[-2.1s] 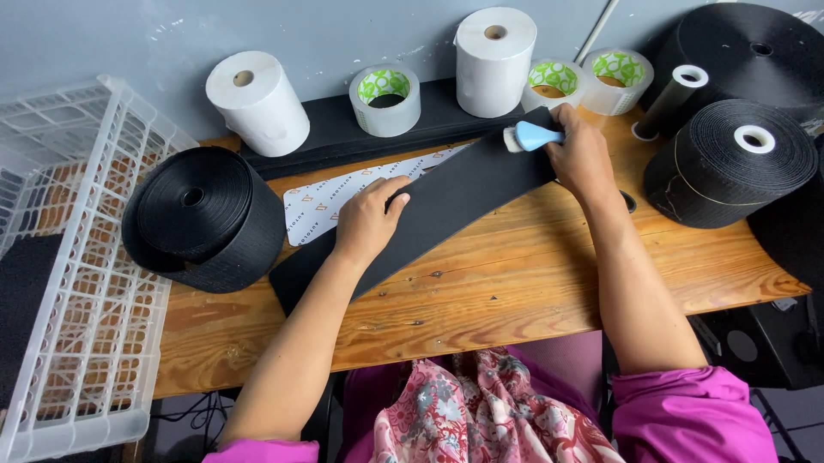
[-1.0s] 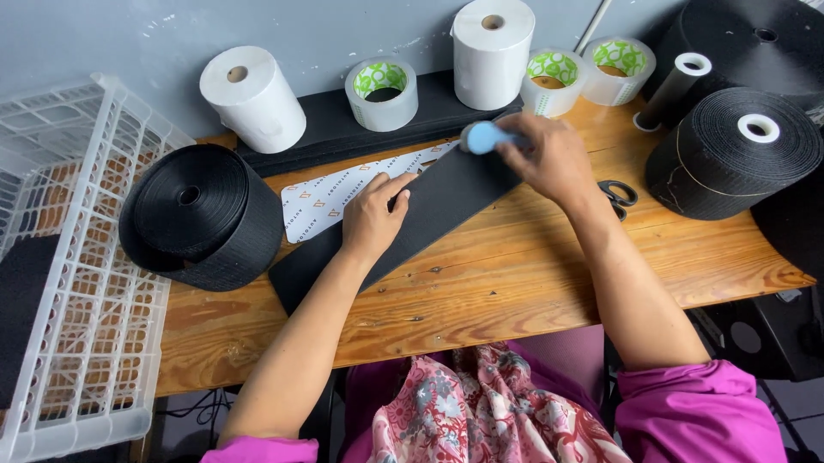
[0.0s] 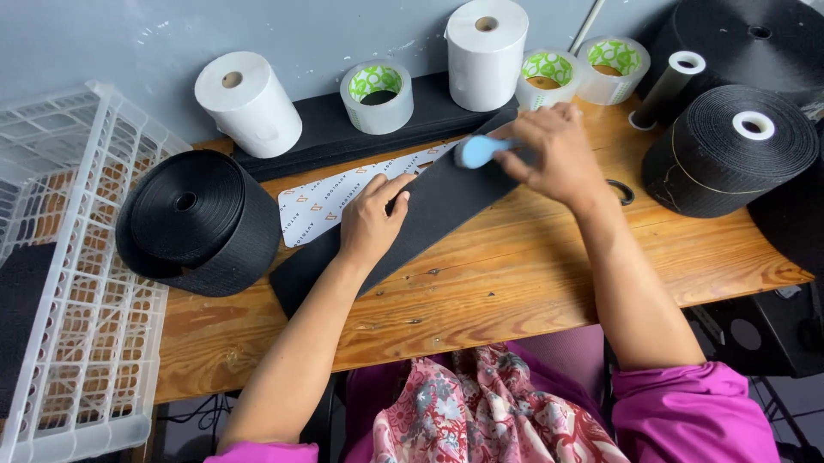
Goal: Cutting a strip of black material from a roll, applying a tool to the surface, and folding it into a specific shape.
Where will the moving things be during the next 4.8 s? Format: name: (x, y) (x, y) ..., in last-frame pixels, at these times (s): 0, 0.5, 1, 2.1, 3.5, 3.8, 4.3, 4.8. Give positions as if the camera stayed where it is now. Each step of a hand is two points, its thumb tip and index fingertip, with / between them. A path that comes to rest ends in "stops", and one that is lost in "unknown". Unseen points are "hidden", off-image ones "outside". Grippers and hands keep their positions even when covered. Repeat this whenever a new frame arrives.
black fabric strip: (422, 212) (423, 218) (424, 220) (453, 176) (503, 149) (505, 149) (517, 153) (519, 148)
light blue brush: (494, 149) (469, 164) (474, 157) (523, 114) (428, 165) (431, 156) (414, 158) (417, 160)
left hand: (402, 195)/(414, 176) (405, 196)/(416, 177) (413, 198)/(424, 181) (364, 183)/(357, 175) (380, 197)/(386, 189) (387, 195)/(393, 190) (388, 204)/(395, 187) (392, 207)/(396, 191)
right hand: (496, 156)/(498, 140) (472, 163)/(475, 148) (464, 174)/(477, 147) (513, 128)/(524, 105) (428, 169)/(422, 153) (432, 165)/(426, 148) (420, 167)/(412, 150) (423, 165)/(419, 151)

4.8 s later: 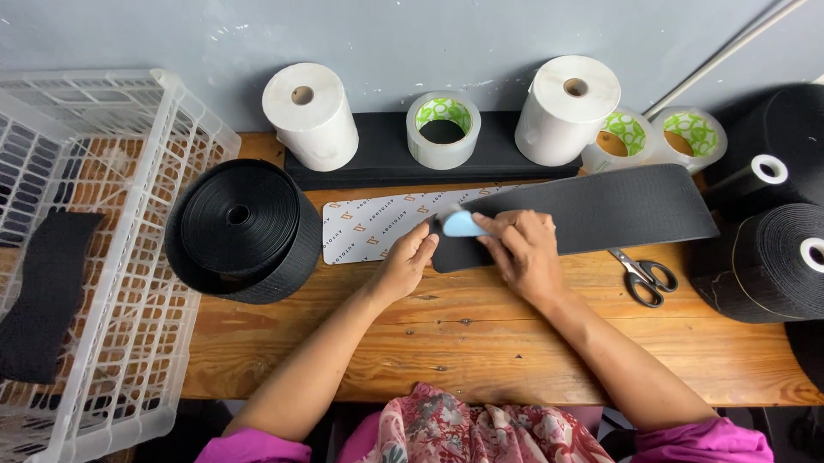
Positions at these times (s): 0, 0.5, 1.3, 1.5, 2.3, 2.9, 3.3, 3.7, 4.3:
black fabric strip: (573, 212) (551, 214) (555, 215) (554, 214) (552, 206) (549, 209) (517, 210) (498, 199) (485, 191)
light blue brush: (479, 226) (455, 280) (449, 248) (449, 254) (476, 225) (474, 224) (470, 238) (491, 223) (568, 190)
left hand: (432, 242)/(438, 224) (411, 232)/(421, 220) (416, 236)/(429, 221) (420, 239)/(430, 225) (416, 231)/(432, 216) (409, 216)/(429, 200) (374, 200)/(398, 195) (355, 191)/(374, 192) (333, 189)/(352, 186)
right hand: (484, 232)/(483, 219) (461, 279)/(466, 278) (458, 255)/(456, 248) (458, 257)/(454, 250) (490, 235)/(481, 219) (483, 236)/(477, 225) (483, 247)/(475, 236) (512, 227)/(502, 216) (588, 192)/(584, 175)

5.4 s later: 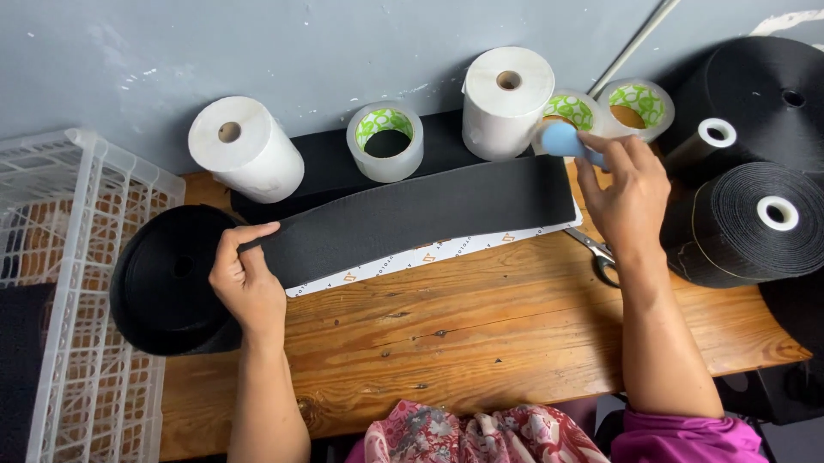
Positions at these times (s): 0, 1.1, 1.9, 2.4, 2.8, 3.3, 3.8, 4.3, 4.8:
black fabric strip: (425, 215) (436, 221) (425, 225) (410, 224) (416, 234) (417, 241) (433, 249) (382, 241) (477, 211)
light blue brush: (577, 147) (424, 244) (413, 292) (474, 203) (621, 162) (573, 178) (558, 195) (510, 227) (573, 201)
left hand: (249, 231)/(279, 230) (277, 234)/(302, 230) (268, 231)/(293, 226) (255, 235)/(283, 229) (243, 248)/(266, 233) (253, 240)/(267, 232) (311, 238)/(313, 230) (326, 232)/(333, 222) (384, 208)/(392, 208)
right hand: (575, 161)/(576, 145) (448, 244)/(439, 238) (433, 285)/(435, 285) (491, 211)/(490, 202) (605, 171)/(584, 154) (543, 172)/(537, 188) (533, 186)/(522, 194) (486, 217)/(449, 219) (488, 202)/(468, 199)

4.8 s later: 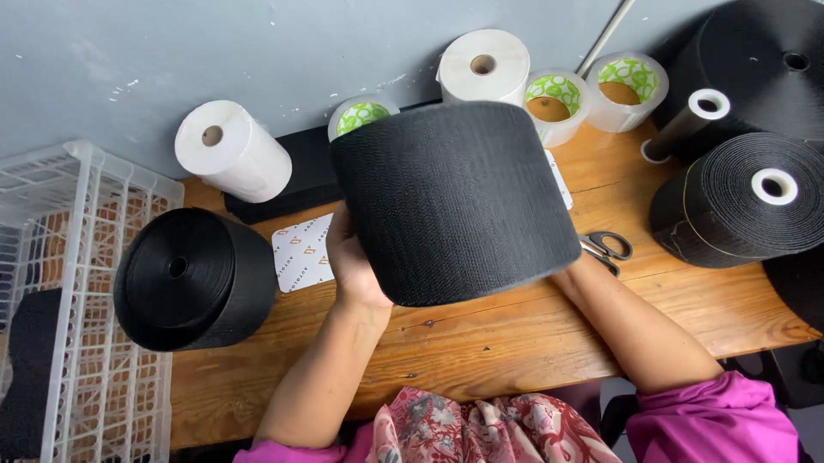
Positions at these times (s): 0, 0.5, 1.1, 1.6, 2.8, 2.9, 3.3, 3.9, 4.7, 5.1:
black fabric strip: (457, 199) (441, 206) (438, 247) (430, 255) (431, 251) (431, 251) (417, 249) (416, 254) (435, 265) (438, 262)
light blue brush: (550, 184) (616, 154) (578, 149) (542, 166) (540, 161) (541, 161) (601, 165) (606, 181) stops
left hand: (359, 201)/(365, 200) (258, 237)/(259, 220) (279, 303)/(281, 300) (350, 301)/(338, 259) (414, 301)/(411, 251) (410, 292)/(409, 257) (400, 279)/(396, 263) (398, 287)/(399, 262) (311, 261)/(303, 236) (408, 309)/(381, 226)
right hand: (471, 189)/(453, 187) (590, 160)/(567, 158) (565, 178)/(587, 174) (535, 190)/(542, 181) (531, 185)/(539, 181) (531, 181)/(539, 180) (589, 181)/(613, 185) (488, 266)/(474, 217) (516, 242)/(501, 235) (515, 247)/(500, 237)

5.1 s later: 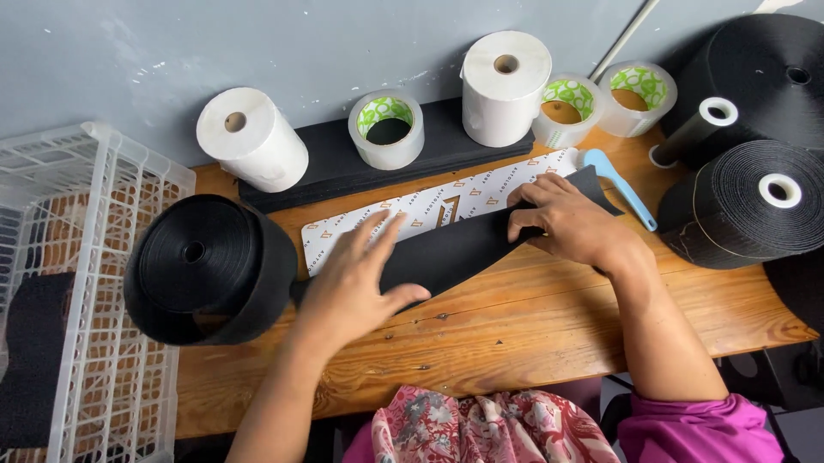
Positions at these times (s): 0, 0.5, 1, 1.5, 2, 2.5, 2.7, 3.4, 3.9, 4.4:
left hand: (430, 294)/(405, 213) (448, 279)/(443, 224) (456, 281)/(441, 226) (459, 275)/(440, 223) (463, 281)/(455, 226) (451, 279)/(456, 261) (455, 281)/(459, 240) (450, 276)/(452, 248) (445, 280)/(445, 244) (445, 280)/(444, 254)
right hand: (527, 242)/(514, 231) (522, 255)/(510, 213) (566, 222)/(547, 151) (556, 192)/(560, 131) (558, 189)/(563, 172) (554, 245)/(550, 207) (549, 239)/(555, 222) (511, 253)/(517, 224) (539, 238)/(547, 226) (539, 237)/(549, 231)

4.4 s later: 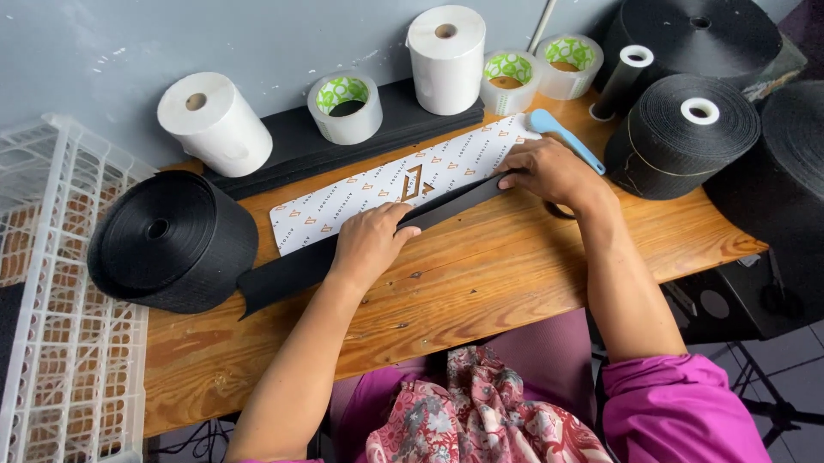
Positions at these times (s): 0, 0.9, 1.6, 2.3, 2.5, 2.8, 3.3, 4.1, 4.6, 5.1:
black fabric strip: (412, 219) (411, 223) (409, 222) (423, 219) (425, 221) (436, 214) (454, 206) (476, 200) stops
left hand: (413, 231)/(410, 209) (411, 231)/(407, 212) (417, 232)/(413, 211) (419, 235)/(412, 215) (425, 239)/(416, 215) (413, 239)/(405, 211) (414, 237)/(410, 212) (406, 236)/(399, 221) (390, 245)/(387, 223) (360, 251)/(360, 227)
right hand: (497, 183)/(506, 178) (497, 185)/(506, 180) (456, 222)/(457, 195) (450, 232)/(450, 198) (449, 226)/(455, 205) (461, 210)/(470, 193) (450, 215)/(455, 204) (446, 220)/(451, 208) (434, 218)/(438, 211) (427, 219)/(435, 214)

